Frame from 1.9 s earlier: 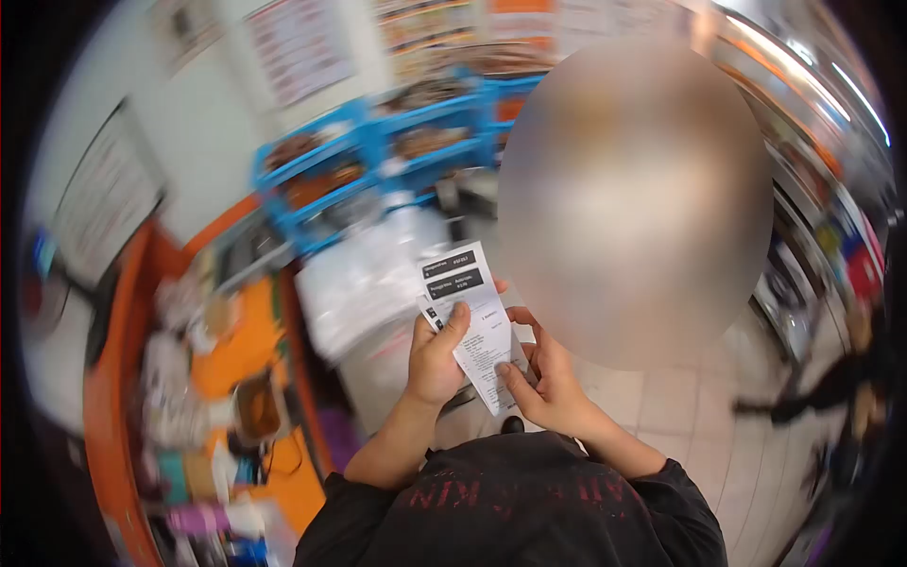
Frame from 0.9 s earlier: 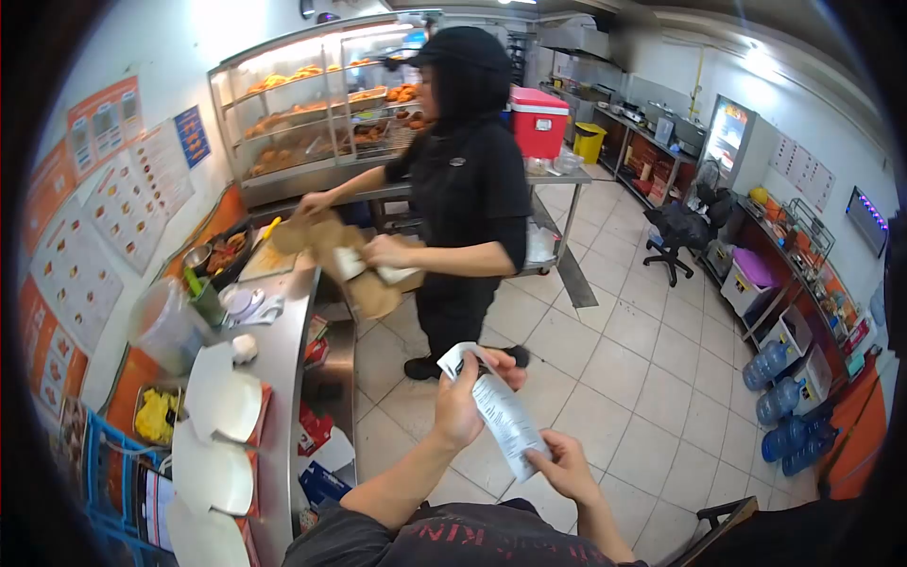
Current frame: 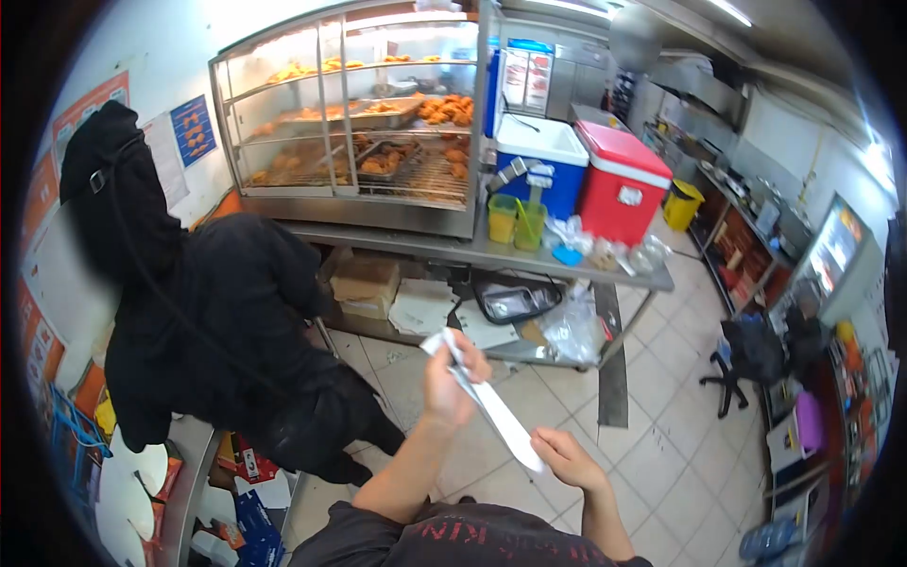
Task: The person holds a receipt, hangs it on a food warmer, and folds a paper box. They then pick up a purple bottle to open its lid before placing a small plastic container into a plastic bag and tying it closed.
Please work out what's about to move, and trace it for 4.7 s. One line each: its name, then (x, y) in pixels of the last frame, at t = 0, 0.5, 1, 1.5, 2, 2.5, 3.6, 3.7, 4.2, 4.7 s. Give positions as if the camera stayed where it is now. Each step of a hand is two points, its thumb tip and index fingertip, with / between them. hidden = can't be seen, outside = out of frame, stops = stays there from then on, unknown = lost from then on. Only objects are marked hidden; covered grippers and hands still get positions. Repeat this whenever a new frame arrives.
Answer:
long white receipt with QR code: (489, 404) (522, 267) (426, 99) (398, 25) stops
narrow white receipt with QR code: hidden hidden hidden (385, 6) (390, 10) (387, 11) (379, 31) stops
left hand: (446, 332)/(459, 342) (518, 233)/(523, 225) (418, 85)/(425, 83) (398, 5)/(401, 5) (405, 8)/(408, 7) (403, 10)/(405, 8) (376, 13)/(379, 13) (377, 20)/(377, 19) (365, 42)/(358, 41) (367, 65)/(367, 64)
right hand: (533, 438)/(534, 449) (522, 247)/(522, 244) (487, 129)/(485, 123) outside (402, 1)/outside outside outside outside outside outside

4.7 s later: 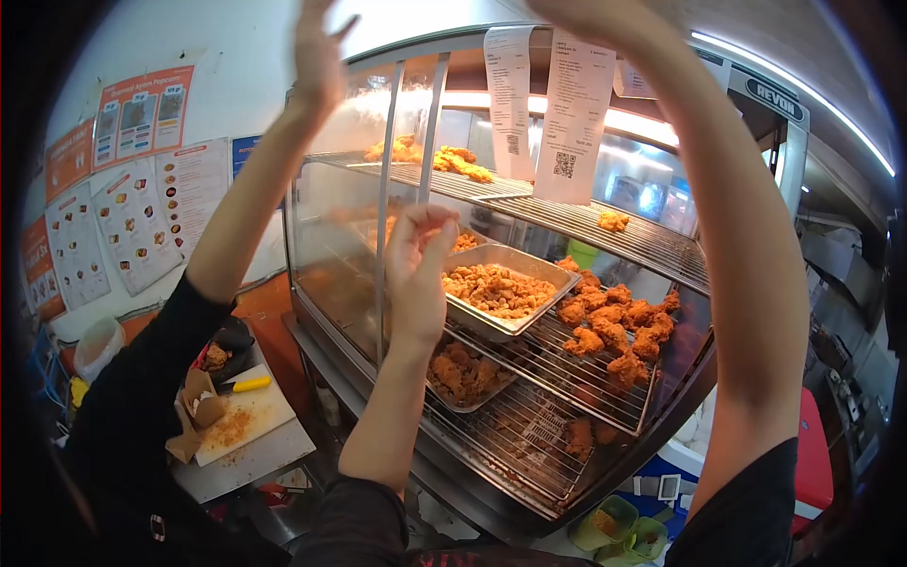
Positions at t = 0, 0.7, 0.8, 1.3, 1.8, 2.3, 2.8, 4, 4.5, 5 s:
curled receipt with black header: (694, 83) (694, 83) (694, 83) (694, 83) (694, 83) (694, 83) (685, 87) (729, 178) (736, 187) (740, 168)
left hand: (448, 219)/(451, 211) outside outside outside outside outside (705, 21)/(698, 28) (750, 59)/(732, 60) stops
right hand: outside (493, 498)/(469, 495) (508, 506)/(476, 509) (506, 501)/(487, 523) (488, 487)/(473, 510) (504, 488)/(493, 498) (730, 143)/(770, 97) (720, 263)/(718, 248) (722, 264)/(720, 235) (669, 350)/(670, 340)

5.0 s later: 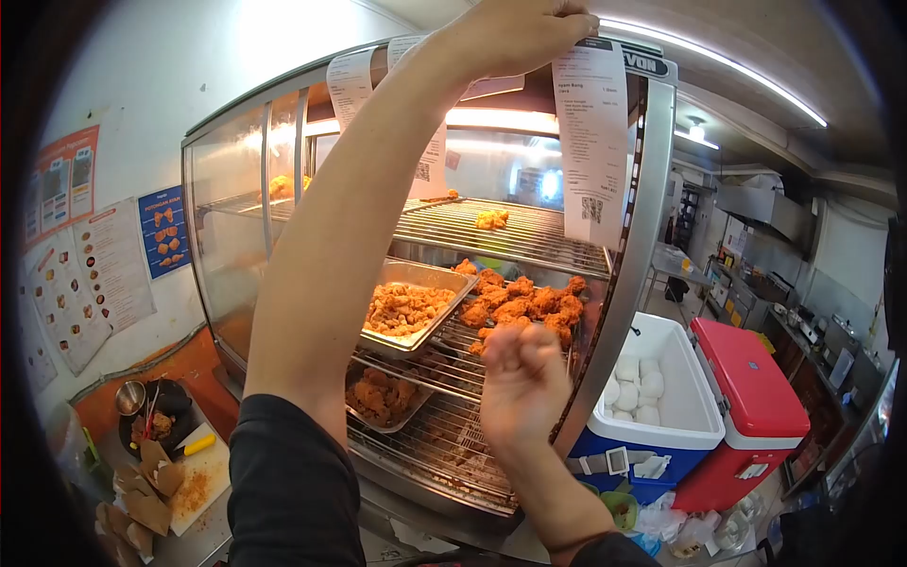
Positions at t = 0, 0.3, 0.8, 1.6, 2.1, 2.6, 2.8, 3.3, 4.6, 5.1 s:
curled receipt with black header: (592, 139) (576, 111) (576, 111) (576, 111) (576, 111) hidden hidden hidden hidden hidden
curled white order receipt: (493, 85) (493, 85) (491, 75) (479, 135) (500, 128) hidden hidden hidden hidden hidden
left hand: (595, 17)/(577, 27) outside (493, 13)/(481, 25) (478, 21)/(465, 39) (483, 20)/(472, 35) (403, 442)/(375, 408) outside unknown
right hand: (547, 340)/(544, 330) (476, 215)/(495, 183) (497, 78)/(504, 81) (496, 182)/(495, 172) (524, 256)/(503, 247) (385, 536)/(384, 540) outside outside outside outside

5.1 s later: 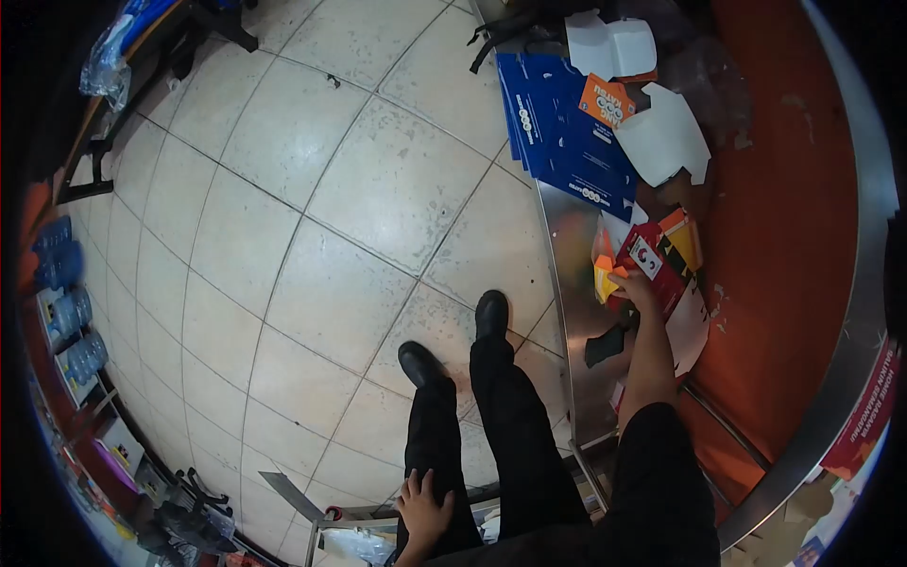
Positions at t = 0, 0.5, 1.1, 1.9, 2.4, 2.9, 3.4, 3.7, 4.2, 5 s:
orange, green and white paper box: (677, 241) (662, 258) (401, 488) hidden hidden hidden hidden hidden hidden hidden
red and white flat paper box: (641, 258) (585, 247) (585, 247) hidden hidden hidden hidden hidden hidden hidden
left hand: (451, 493)/(427, 469) (427, 488)/(407, 465) (239, 415)/(374, 408) unknown
right hand: (608, 271)/(610, 273) (664, 256)/(664, 266) outside unknown

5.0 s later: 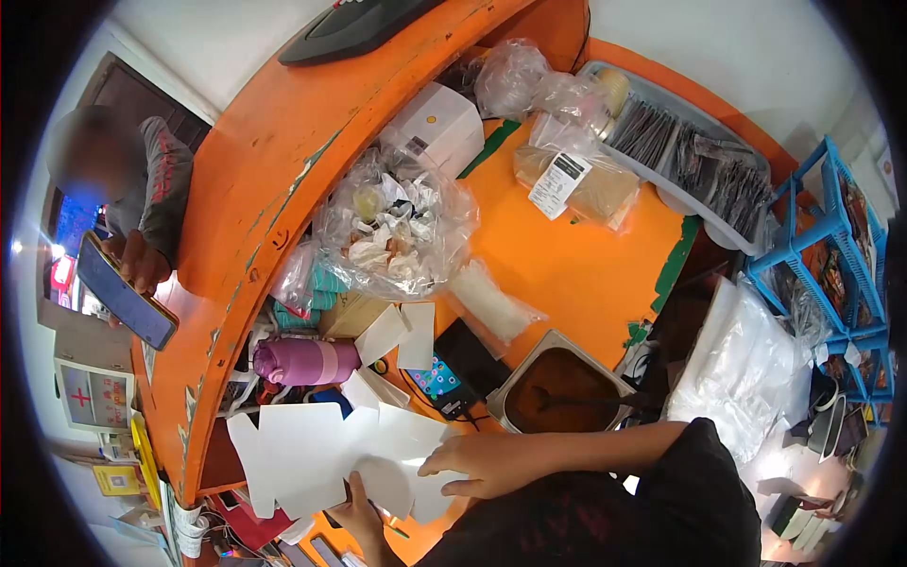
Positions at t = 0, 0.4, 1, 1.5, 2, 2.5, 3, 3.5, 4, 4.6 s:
orange, green and white paper box: (347, 458) (366, 473) (293, 566) outside outside outside outside outside outside outside
small white order slip: (186, 523) (186, 523) (186, 523) (186, 523) (186, 523) (186, 523) (187, 534) (101, 381) (145, 308) hidden
left hand: (344, 472)/(335, 465) (362, 496)/(354, 490) outside outside outside outside outside outside outside outside
right hand: (451, 493)/(428, 474) (420, 521)/(422, 512) (390, 542)/(393, 531) outside/(312, 563) outside/(321, 566) outside/(259, 560) (196, 544)/(193, 541) (92, 399)/(93, 400) (126, 314)/(125, 324) outside/(259, 558)

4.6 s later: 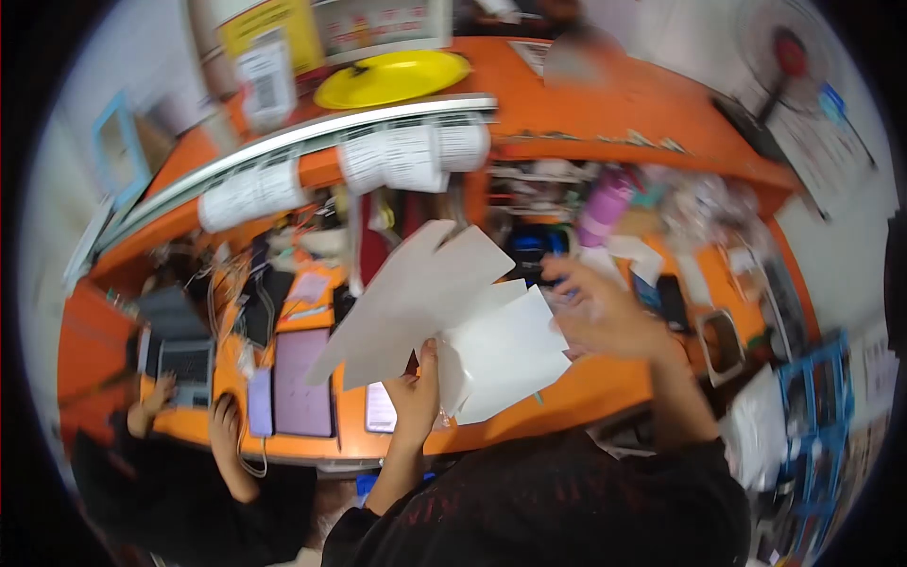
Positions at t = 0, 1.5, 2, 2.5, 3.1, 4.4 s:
orange, green and white paper box: (442, 323) (772, 466) (766, 501) (754, 504) (742, 529) (739, 529)
left hand: (428, 337)/(419, 323) (757, 481)/(763, 464) (746, 509)/(751, 494) (731, 509)/(728, 507) (726, 518)/(729, 514) (719, 520)/(718, 517)
right hand: (552, 322)/(552, 278) (753, 520)/(754, 520) (737, 530)/(740, 528) (730, 520)/(737, 521) (728, 522)/(724, 523) (719, 522)/(716, 525)

